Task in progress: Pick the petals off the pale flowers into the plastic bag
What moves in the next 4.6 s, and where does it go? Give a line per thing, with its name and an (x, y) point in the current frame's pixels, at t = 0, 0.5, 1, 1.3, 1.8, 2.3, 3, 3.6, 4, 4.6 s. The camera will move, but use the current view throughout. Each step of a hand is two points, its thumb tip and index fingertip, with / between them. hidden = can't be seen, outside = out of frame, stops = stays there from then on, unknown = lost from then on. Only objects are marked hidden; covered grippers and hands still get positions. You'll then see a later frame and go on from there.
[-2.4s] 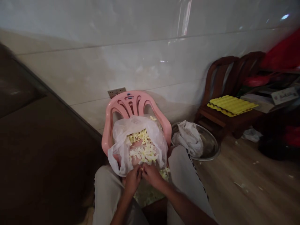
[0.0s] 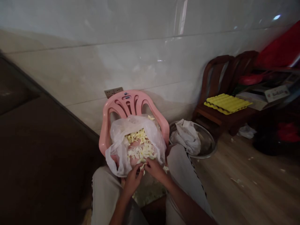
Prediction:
pale flower: (143, 167) (143, 168) (141, 166) (138, 166) (140, 167) (141, 171) (140, 172) (141, 173) stops
left hand: (143, 169)/(144, 165) (146, 171)/(146, 164) (142, 167)/(144, 167) (140, 166)/(141, 165) (140, 165)/(142, 170) (139, 163)/(142, 167) (140, 164)/(142, 168) (141, 166)/(141, 172) (141, 168)/(141, 174) (142, 168)/(142, 172)
right hand: (146, 166)/(146, 167) (145, 165)/(146, 166) (142, 166)/(145, 169) (141, 169)/(142, 169) (140, 169)/(140, 169) (140, 167)/(140, 169) (142, 169)/(141, 170) (140, 169)/(140, 173) (140, 168)/(143, 174) unknown

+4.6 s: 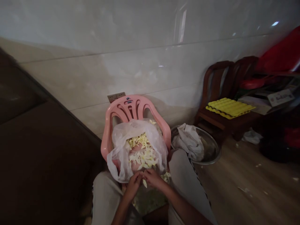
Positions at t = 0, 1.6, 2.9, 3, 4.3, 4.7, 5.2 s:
pale flower: (144, 180) (142, 171) (143, 172) (143, 173) (142, 173) stops

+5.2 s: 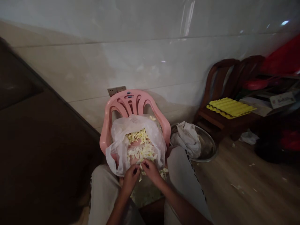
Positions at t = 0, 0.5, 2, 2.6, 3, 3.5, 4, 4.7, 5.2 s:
pale flower: (141, 170) (141, 171) (140, 169) (141, 171) (142, 171) (139, 167) (146, 163) (141, 166) (140, 168)
left hand: (140, 167)/(141, 169) (140, 167)/(139, 166) (124, 161)/(125, 162) (140, 166)/(141, 166) (140, 166)/(141, 166) (125, 161)/(126, 161) (130, 162)/(131, 159) (140, 164)/(141, 163) (140, 164)/(141, 165)
right hand: (142, 164)/(142, 167) (141, 164)/(141, 167) (145, 167)/(145, 167) (142, 168)/(139, 166) (144, 167)/(143, 168) (145, 165)/(145, 167) (150, 159)/(148, 155) (143, 163)/(141, 156) (142, 163)/(141, 158)

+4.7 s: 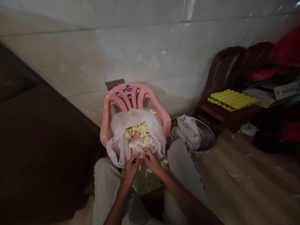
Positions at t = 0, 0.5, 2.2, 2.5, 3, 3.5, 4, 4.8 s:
pale flower: (141, 158) (141, 160) (139, 160) (142, 156) (140, 157) (140, 158) (139, 161) (146, 155)
left hand: (140, 156)/(141, 155) (140, 156)/(141, 157) (135, 157)/(137, 157) (141, 157)/(142, 155) (140, 156)/(142, 158) (139, 156)/(142, 158) (138, 158)/(141, 157) (126, 157)/(129, 155)
right hand: (143, 155)/(141, 149) (142, 155)/(141, 151) (145, 155)/(146, 157) (142, 155)/(142, 158) (141, 154)/(143, 158) (141, 154)/(142, 158) (139, 158)/(141, 160) (148, 151)/(150, 153)

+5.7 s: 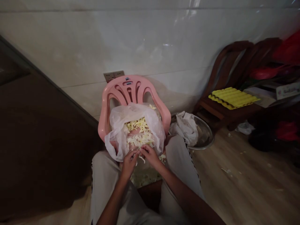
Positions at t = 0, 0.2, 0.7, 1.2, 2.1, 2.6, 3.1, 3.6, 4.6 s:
left hand: (139, 152)/(141, 152) (139, 152)/(141, 152) (139, 153)/(140, 152) (136, 152)/(137, 151) (132, 150)/(133, 148) (138, 153)/(140, 151) (139, 154)/(142, 152) (139, 154)/(141, 155) (140, 157)/(143, 157)

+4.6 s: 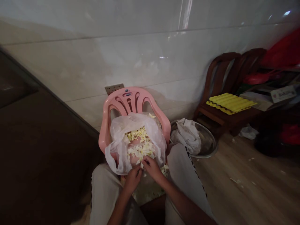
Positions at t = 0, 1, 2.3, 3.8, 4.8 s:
pale flower: hidden hidden hidden (138, 153) (142, 159)
left hand: (142, 169)/(145, 169) (139, 164)/(141, 164) (125, 160)/(127, 157) (134, 156)/(136, 155) (140, 160)/(141, 159)
right hand: (142, 161)/(143, 164) (140, 165)/(143, 172) (136, 140)/(134, 139) (139, 153)/(138, 152) (143, 161)/(143, 164)

